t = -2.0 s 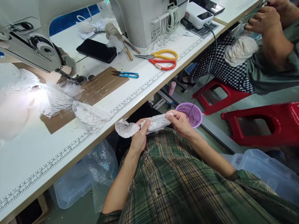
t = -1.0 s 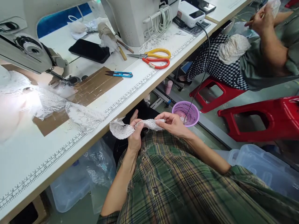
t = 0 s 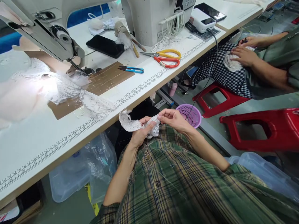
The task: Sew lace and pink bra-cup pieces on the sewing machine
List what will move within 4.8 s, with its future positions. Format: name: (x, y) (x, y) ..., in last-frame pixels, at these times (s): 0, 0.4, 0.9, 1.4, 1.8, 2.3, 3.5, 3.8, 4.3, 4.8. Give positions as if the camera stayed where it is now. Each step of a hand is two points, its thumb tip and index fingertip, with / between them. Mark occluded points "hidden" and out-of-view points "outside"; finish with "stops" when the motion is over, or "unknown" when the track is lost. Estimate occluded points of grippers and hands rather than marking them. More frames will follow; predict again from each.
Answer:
white lace piece: (141, 126) (142, 126) (142, 125) (143, 127) (139, 127) (136, 130) (136, 129) (137, 130) (138, 129) (139, 129)
blue thread snips: (132, 69) (132, 69) (132, 69) (132, 69) (132, 69) (132, 66) (164, 123) (165, 123) (166, 124) (169, 98)
left hand: (157, 123)/(156, 124) (161, 123)/(158, 125) (161, 124)/(160, 127) (164, 128)/(161, 132) (158, 124)/(156, 127) (153, 126)/(153, 130) (153, 125)/(153, 130) (154, 126)/(153, 130) (155, 127)/(155, 131) (160, 127)/(158, 129)
right hand: (157, 118)/(158, 119) (158, 119)/(159, 124) (162, 126)/(159, 125) (161, 125)/(162, 128) (162, 94)/(160, 96) (135, 70)/(137, 70) (163, 127)/(162, 123) (163, 126)/(162, 124) (164, 128)/(164, 125) (171, 99)/(165, 104)

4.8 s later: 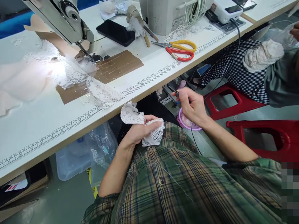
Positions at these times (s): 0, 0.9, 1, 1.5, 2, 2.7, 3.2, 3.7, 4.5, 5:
white lace piece: (143, 123) (119, 126) (130, 126) (134, 120) (149, 114) (152, 115) (151, 114) (152, 115) hidden hidden
long white lace strip: (90, 83) (90, 83) (90, 83) (90, 83) (90, 83) (90, 83) (90, 83) (90, 83) outside outside
blue thread snips: (178, 93) (168, 75) (164, 102) (182, 110) (175, 121) (171, 102) (171, 101) (172, 103) (139, 61) (150, 67)
left hand: (164, 124)/(161, 126) (136, 129)/(136, 111) (147, 129)/(143, 114) (142, 114)/(147, 108) (135, 116)/(135, 109) (146, 103)/(146, 103) (138, 101)/(145, 102) (145, 105)/(146, 102) unknown
right hand: (180, 95)/(172, 100) (144, 71)/(143, 73) (144, 102)/(142, 104) (171, 108)/(164, 110) (161, 124)/(162, 124) (163, 108)/(169, 113) (163, 106)/(169, 114) (165, 111)/(164, 111) (122, 61)/(129, 68) (135, 70)/(138, 70)

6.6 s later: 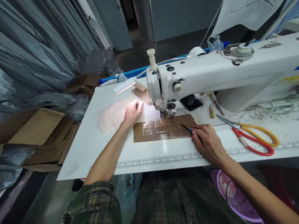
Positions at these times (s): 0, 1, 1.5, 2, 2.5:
blue thread snips: (189, 129) (198, 127) (197, 131) stops
sheer white fabric scrap: (150, 113) (141, 108) (141, 109) (139, 110) (139, 111)
left hand: (146, 107)/(141, 110) (134, 102)/(132, 96) (137, 102)/(134, 96) (136, 102)/(131, 98) (134, 105)/(130, 100)
right hand: (192, 134)/(188, 129) (200, 129)/(198, 129) (146, 118)/(146, 113) (144, 110)/(143, 114) (145, 112)/(144, 114)

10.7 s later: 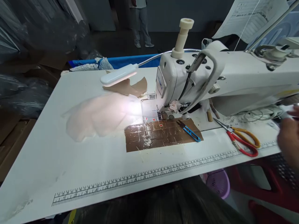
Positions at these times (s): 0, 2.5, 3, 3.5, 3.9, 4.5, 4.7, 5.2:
blue thread snips: (189, 131) hidden hidden hidden (204, 148) (223, 139) stops
small metal bobbin case: hidden hidden hidden hidden (190, 176) (187, 156) (187, 155) (187, 162)

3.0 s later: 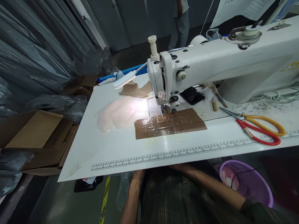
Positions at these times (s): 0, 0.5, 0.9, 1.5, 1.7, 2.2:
blue thread snips: hidden hidden (204, 134) (215, 121) stops
small metal bobbin case: hidden hidden (181, 152) (181, 138) (181, 138) (180, 143)
left hand: (150, 156)/(150, 153) (162, 166)/(162, 171) (182, 156)/(189, 144) (183, 142)/(172, 121) (182, 143)/(168, 122) (182, 145)/(174, 132)

